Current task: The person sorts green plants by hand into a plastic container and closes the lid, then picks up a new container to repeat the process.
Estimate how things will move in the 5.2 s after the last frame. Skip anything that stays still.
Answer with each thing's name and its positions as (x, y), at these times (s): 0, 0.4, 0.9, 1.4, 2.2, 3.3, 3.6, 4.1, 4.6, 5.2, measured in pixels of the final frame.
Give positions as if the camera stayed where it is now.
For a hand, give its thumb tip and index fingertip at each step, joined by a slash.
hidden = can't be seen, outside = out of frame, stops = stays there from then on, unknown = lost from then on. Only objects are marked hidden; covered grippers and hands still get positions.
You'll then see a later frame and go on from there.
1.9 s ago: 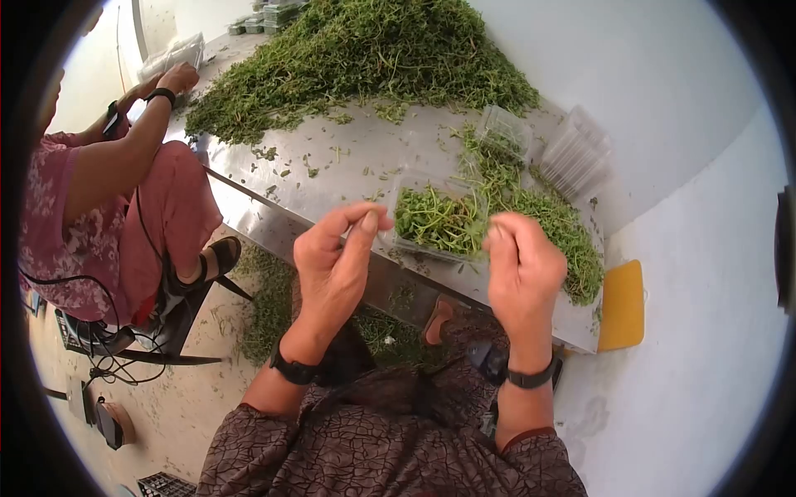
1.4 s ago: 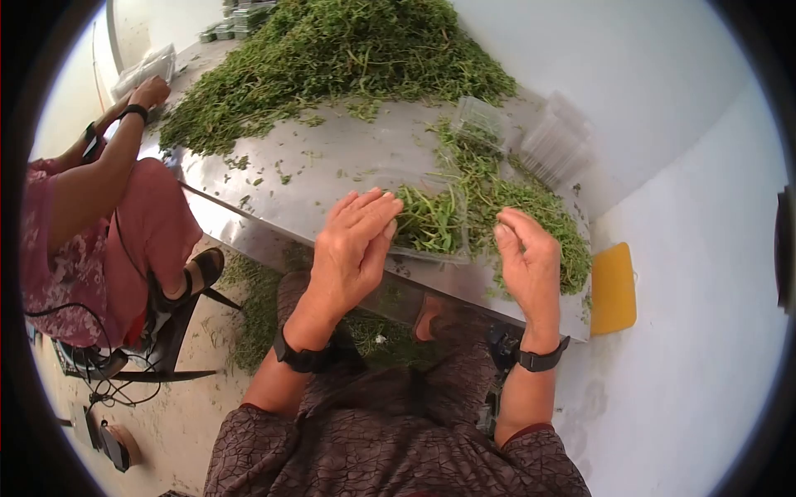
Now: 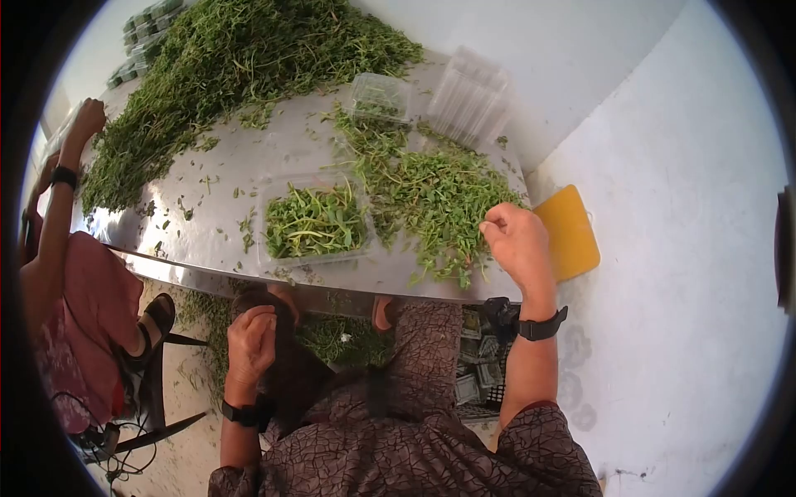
left hand: (267, 322)/(271, 317) (289, 316)/(291, 313) (308, 312)/(310, 306) (315, 315)/(313, 310) (314, 313)/(311, 309) (314, 315)/(313, 313) (314, 313)/(312, 313) (311, 313)/(309, 311) stops
right hand: (488, 224)/(493, 221) (463, 229)/(482, 231) (476, 215)/(480, 218) (455, 229)/(458, 210) (343, 184)/(332, 161) (474, 268)/(481, 271) (473, 242)/(477, 241) (438, 230)/(451, 229) (453, 222)/(462, 221) (450, 197)/(457, 192)

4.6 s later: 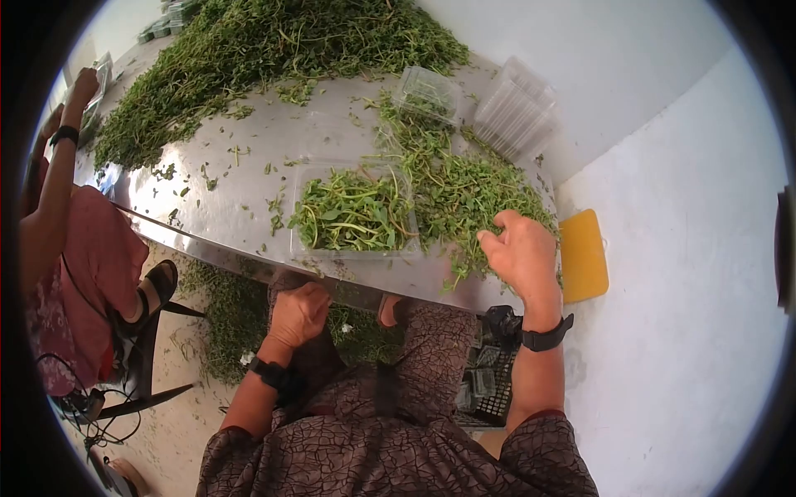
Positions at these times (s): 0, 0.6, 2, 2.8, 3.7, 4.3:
left hand: (326, 302)/(323, 299) (324, 301)/(322, 298) (323, 304)/(319, 301) (296, 289)/(301, 289) (332, 262)/(334, 224) (356, 263)/(350, 227)
right hand: (490, 234)/(498, 234) (489, 208)/(498, 205) (503, 221)/(497, 215) (419, 240)/(422, 206) (407, 264)/(421, 226) (394, 241)/(405, 215)

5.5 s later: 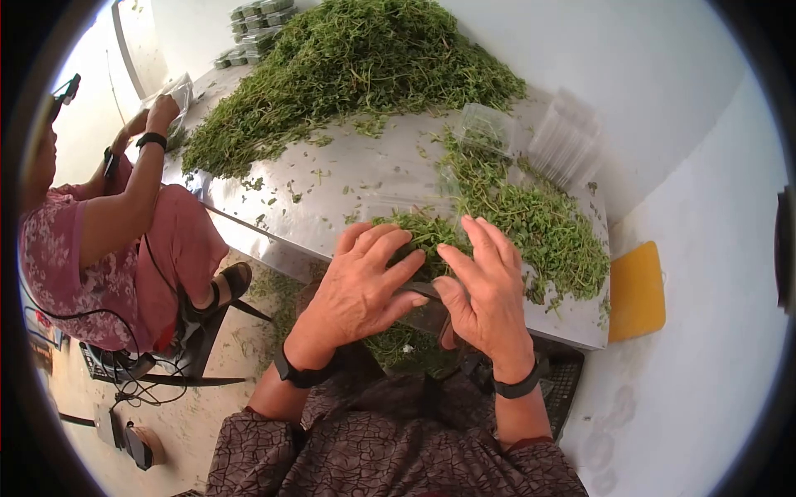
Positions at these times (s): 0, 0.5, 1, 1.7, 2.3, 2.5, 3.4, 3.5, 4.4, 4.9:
left hand: (419, 299)/(418, 255) (414, 268)/(399, 232) (418, 290)/(416, 249) (388, 248)/(392, 215) (378, 286)/(375, 254) (377, 284)/(377, 255) (385, 225)/(387, 196) (386, 225)/(391, 199) (386, 228)/(393, 221) (378, 238)/(393, 216)
right hand: (435, 279)/(448, 248) (432, 258)/(440, 238) (433, 261)/(440, 240) (438, 263)/(443, 239) (434, 280)/(445, 259) (436, 278)/(446, 258) (449, 223)/(449, 203) (445, 227)/(446, 207) (441, 233)/(441, 217) (448, 212)/(454, 189)

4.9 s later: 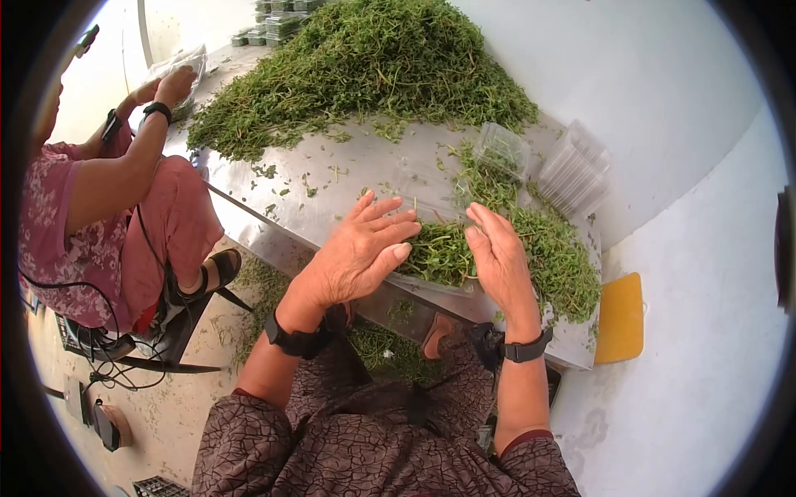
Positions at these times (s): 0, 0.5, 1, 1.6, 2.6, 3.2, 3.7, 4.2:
left hand: (406, 246)/(416, 225) (409, 250)/(416, 229) (404, 232)/(415, 206) (416, 241)/(411, 224) (412, 242)/(418, 214) (442, 289)/(450, 248) (441, 286)/(447, 250) (442, 285)/(445, 255)
right hand: (470, 228)/(476, 207) (449, 244)/(445, 221) (451, 246)/(445, 231) (451, 248)/(445, 231) (503, 248)/(491, 221) (483, 298)/(489, 264) (449, 310)/(467, 276) (455, 313)/(463, 277)

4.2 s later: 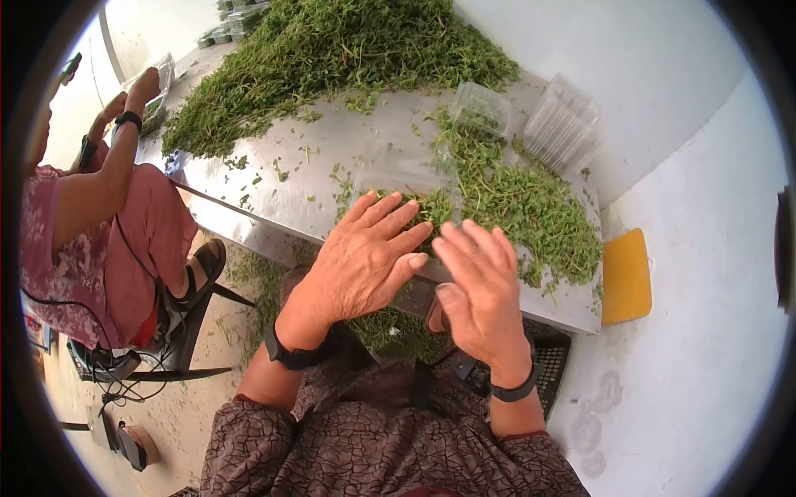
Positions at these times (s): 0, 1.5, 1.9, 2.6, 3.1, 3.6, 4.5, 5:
left hand: (421, 254)/(424, 222) (441, 278)/(450, 227) (441, 275)/(434, 237) (440, 276)/(431, 240) (440, 275)/(431, 238) (338, 240)/(367, 193) (324, 259)/(336, 228) (324, 257)/(339, 223)
right hand: (437, 284)/(443, 244) (471, 264)/(479, 226) (467, 264)/(478, 224) (513, 226)/(507, 225) (470, 257)/(488, 212) (440, 261)/(451, 221) (395, 285)/(403, 234) (351, 273)/(356, 223)

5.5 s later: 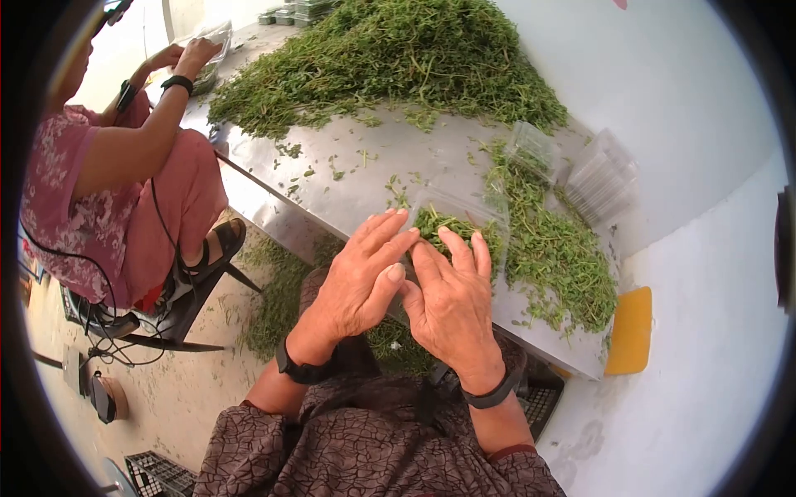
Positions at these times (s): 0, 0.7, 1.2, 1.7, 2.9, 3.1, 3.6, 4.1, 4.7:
leafy green sprig: hidden hidden hidden hidden hidden hidden hidden (577, 258) (527, 302)
left hand: (399, 268)/(410, 232) (420, 265)/(422, 236) (440, 270)/(448, 231) (441, 274)/(446, 233) (376, 325)/(378, 322) (376, 328)/(377, 325) (381, 337)/(381, 334) (418, 359)/(418, 356) (513, 316)/(517, 267)
right hand: (403, 281)/(420, 241) (455, 289)/(476, 250) (477, 259)/(497, 228) (485, 256)/(502, 232) (585, 249)/(584, 239) (597, 249)/(597, 240) (561, 266)/(576, 256) (576, 262)/(579, 258) (529, 303)/(528, 295)

